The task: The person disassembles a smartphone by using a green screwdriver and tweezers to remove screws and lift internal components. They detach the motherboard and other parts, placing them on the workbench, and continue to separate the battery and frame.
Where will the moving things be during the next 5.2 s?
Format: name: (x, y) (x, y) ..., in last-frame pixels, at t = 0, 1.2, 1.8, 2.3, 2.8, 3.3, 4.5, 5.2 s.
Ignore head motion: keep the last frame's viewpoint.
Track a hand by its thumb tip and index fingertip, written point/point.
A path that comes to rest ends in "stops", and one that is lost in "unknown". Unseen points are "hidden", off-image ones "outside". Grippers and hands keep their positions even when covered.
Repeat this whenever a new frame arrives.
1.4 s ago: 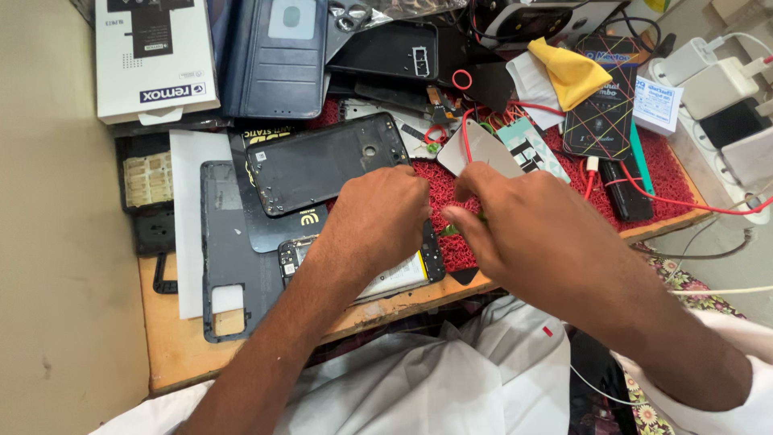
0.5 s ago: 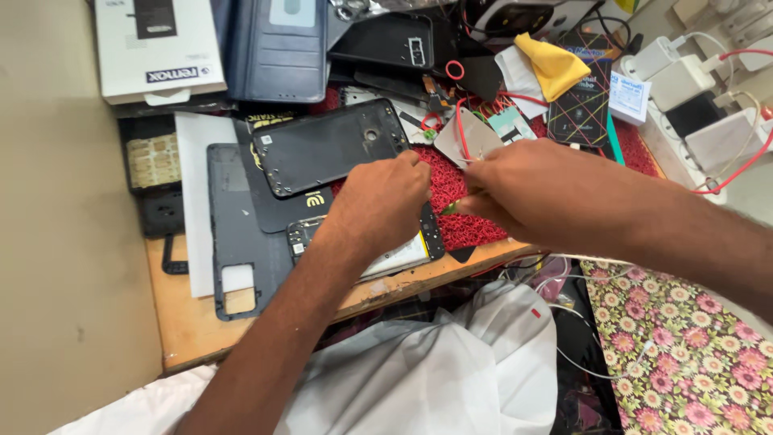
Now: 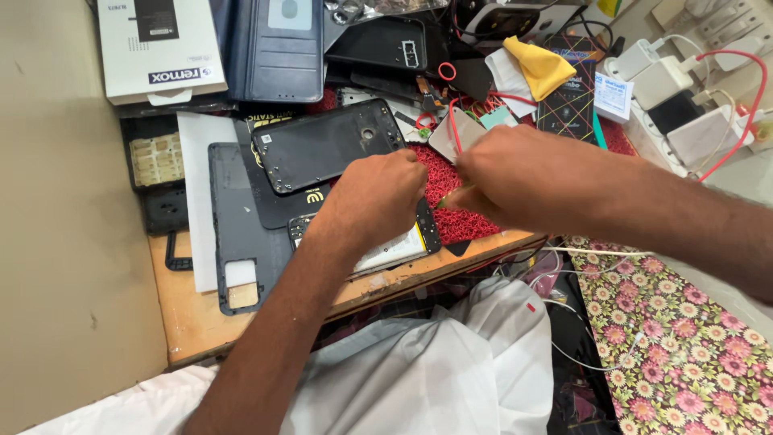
green screwdriver: (447, 202) (457, 196) (453, 199) (449, 203) (450, 204) (450, 203) (505, 191) (508, 271)
opened smartphone with white battery: (368, 242) (367, 233) (370, 236) (371, 237) (372, 237) (372, 237) (371, 233) (346, 279)
left hand: (414, 192)/(409, 189) (429, 257)/(405, 207) (433, 260)/(410, 209) (433, 262)/(415, 207) (433, 258)/(417, 207) (432, 259)/(419, 209) (425, 253)/(407, 217) (396, 283)/(394, 270)
right hand: (459, 208)/(499, 194) (457, 194)/(456, 189) (445, 202)/(486, 200) (446, 207)/(477, 207) (442, 202)/(476, 204) (442, 202)/(477, 204) (497, 203)/(528, 145) (518, 244)/(502, 258)

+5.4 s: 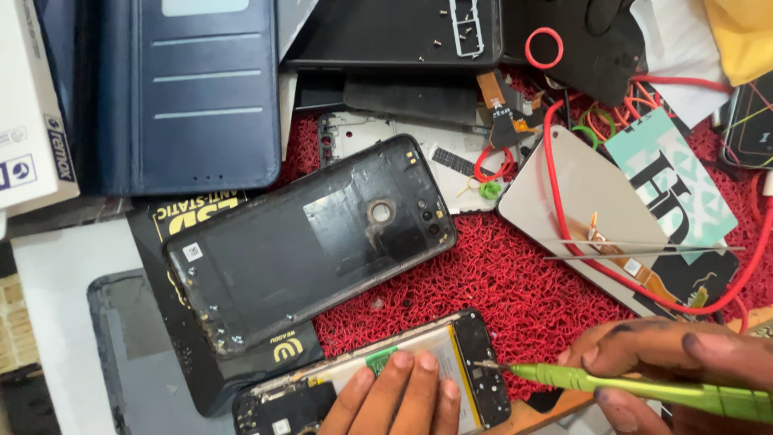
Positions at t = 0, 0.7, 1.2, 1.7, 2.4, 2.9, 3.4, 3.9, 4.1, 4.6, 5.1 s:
green screwdriver: (628, 388) (611, 426) (530, 338) (572, 407) (562, 422) outside (556, 419) outside outside (618, 293) (615, 285)
opened smartphone with white battery: (374, 387) (377, 391) (382, 397) (381, 405) outside outside outside outside outside outside outside
left hand: (444, 392)/(446, 384) (476, 421)/(449, 373) outside/(439, 380) outside/(446, 391) outside/(271, 402) outside/(256, 408) outside/(266, 401) outside/(262, 414) outside/(266, 417) outside outside
right hand: (651, 328)/(608, 337) (570, 394)/(614, 355) (562, 324)/(628, 363) (559, 394)/(619, 380) (538, 393)/(598, 367) outside (549, 363)/(560, 320) (543, 412)/(549, 330) (548, 411)/(530, 346) (608, 296)/(594, 262) (611, 292)/(609, 278)

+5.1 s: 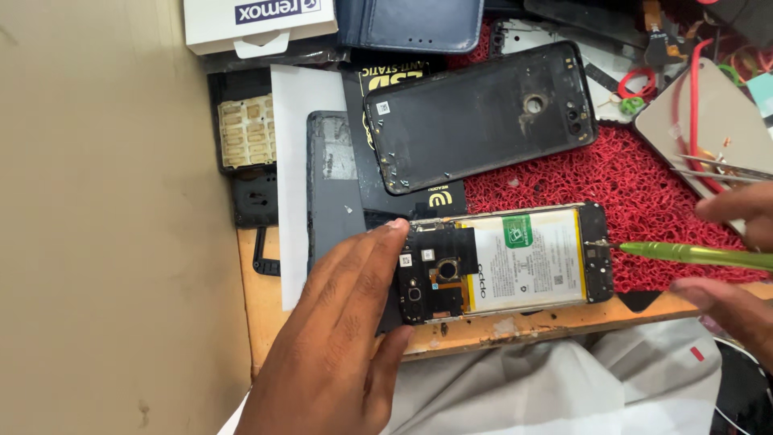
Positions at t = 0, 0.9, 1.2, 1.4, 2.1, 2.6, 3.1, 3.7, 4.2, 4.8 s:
green screwdriver: (694, 254) (738, 231) (713, 246) (697, 239) stops
metal tweezers: (725, 170) (725, 170) (725, 170) (725, 170) (725, 170) (725, 170) outside (530, 232) (494, 242) (489, 245)
left hand: (404, 335)/(394, 223) (412, 333)/(391, 226) (415, 324)/(396, 218) (417, 327)/(398, 225) (425, 323)/(407, 223) (431, 327)/(396, 204) (428, 327)/(377, 201) (432, 330)/(369, 219) (435, 332)/(373, 229) (437, 335)/(380, 228)
right hand: (687, 263)/(685, 253) (719, 225)/(742, 222) (677, 248)/(697, 234) (615, 263)/(624, 240) (599, 171)/(608, 155) (749, 124)/(769, 109) outside (536, 252)/(546, 211) (490, 267)/(487, 216) (493, 265)/(489, 247)

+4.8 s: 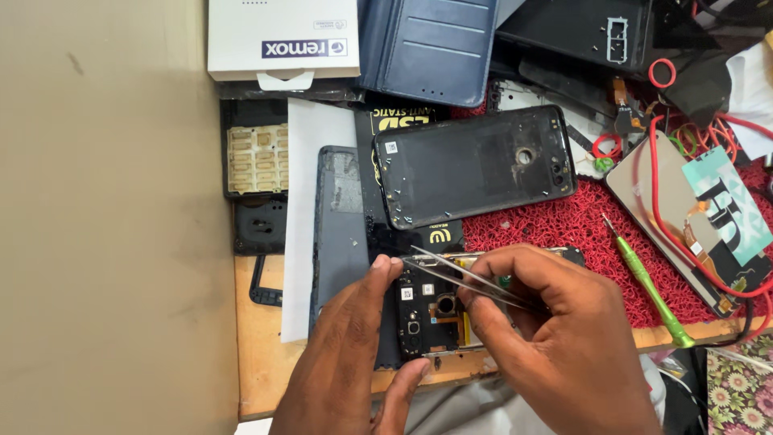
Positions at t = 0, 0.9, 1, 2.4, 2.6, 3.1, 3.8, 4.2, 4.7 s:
metal tweezers: (471, 279) (516, 352) (513, 347) (512, 337) (511, 339) (509, 354) (482, 357) (490, 362) (489, 361)
left hand: (423, 365)/(378, 260) (417, 365)/(383, 248) (420, 364)/(384, 249) stops
right hand: (476, 299)/(472, 281) (530, 379)/(532, 346) (530, 371)/(536, 341) (507, 351)/(517, 326) (507, 352)/(516, 327) (520, 369)/(533, 347) (489, 369)/(502, 345) (482, 370)/(493, 351) (478, 367)/(492, 350)

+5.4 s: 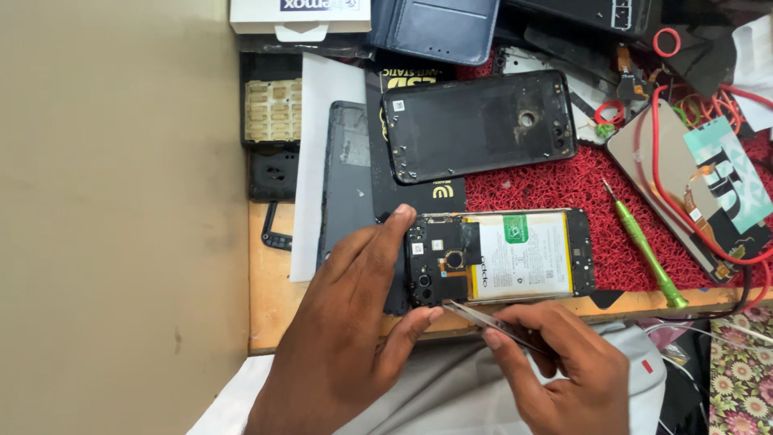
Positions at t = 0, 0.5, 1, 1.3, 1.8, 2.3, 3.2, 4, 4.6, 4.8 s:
metal tweezers: (495, 325) (625, 213) (540, 289) (517, 289) (513, 296) (506, 302) (491, 292) (495, 299) (506, 299) (507, 299)
left hand: (432, 315)/(399, 207) (427, 318)/(407, 215) (427, 322)/(421, 245) (432, 318)/(424, 251) (432, 316)/(421, 245) (432, 315)/(425, 248) stops
right hand: (494, 334)/(505, 319) (635, 234)/(644, 205) (550, 315)/(549, 286) (531, 314)/(529, 287) (520, 319)/(520, 287) (506, 321)/(509, 291) (497, 315)/(502, 284) (498, 312)/(501, 287) (506, 311)/(507, 291) (504, 303)/(503, 288)

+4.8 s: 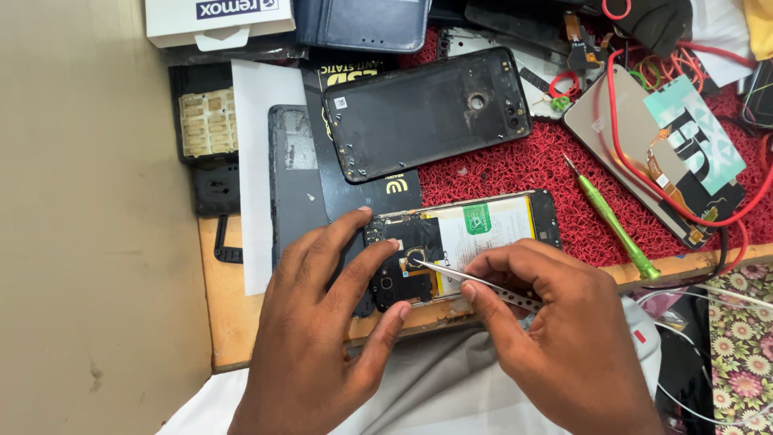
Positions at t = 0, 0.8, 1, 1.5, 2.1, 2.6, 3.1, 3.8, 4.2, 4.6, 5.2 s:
green screwdriver: (611, 217) (611, 217) (611, 217) (611, 217) (611, 217) (601, 227) (570, 229) (610, 149) (535, 145) stops
metal tweezers: (477, 284) (478, 285) (469, 285) (446, 282) (647, 195) (647, 189) hidden hidden (629, 157) (647, 171) (668, 198)
opened smartphone with white battery: (464, 249) (466, 252) (468, 251) (467, 252) (457, 254) (466, 253) (472, 250) (463, 255) (459, 275) (467, 264) (479, 252)
left hand: (403, 313)/(388, 246) (408, 313)/(393, 241) (416, 313)/(404, 233) (435, 325)/(413, 257) (414, 330)/(404, 249) (416, 323)/(412, 250) (418, 321)/(417, 247) (411, 322)/(402, 211) (427, 336)/(390, 249) (468, 344)/(420, 283) (478, 373)/(437, 309)
right hand: (474, 289)/(474, 273) (465, 287)/(476, 268) (461, 289)/(471, 271) (452, 300)/(463, 275) (649, 199)/(657, 175) (618, 264)/(627, 246) (589, 246)/(596, 200) (571, 150)/(583, 91) (598, 159)/(616, 132) (654, 188)/(665, 165) (498, 329)/(507, 280)

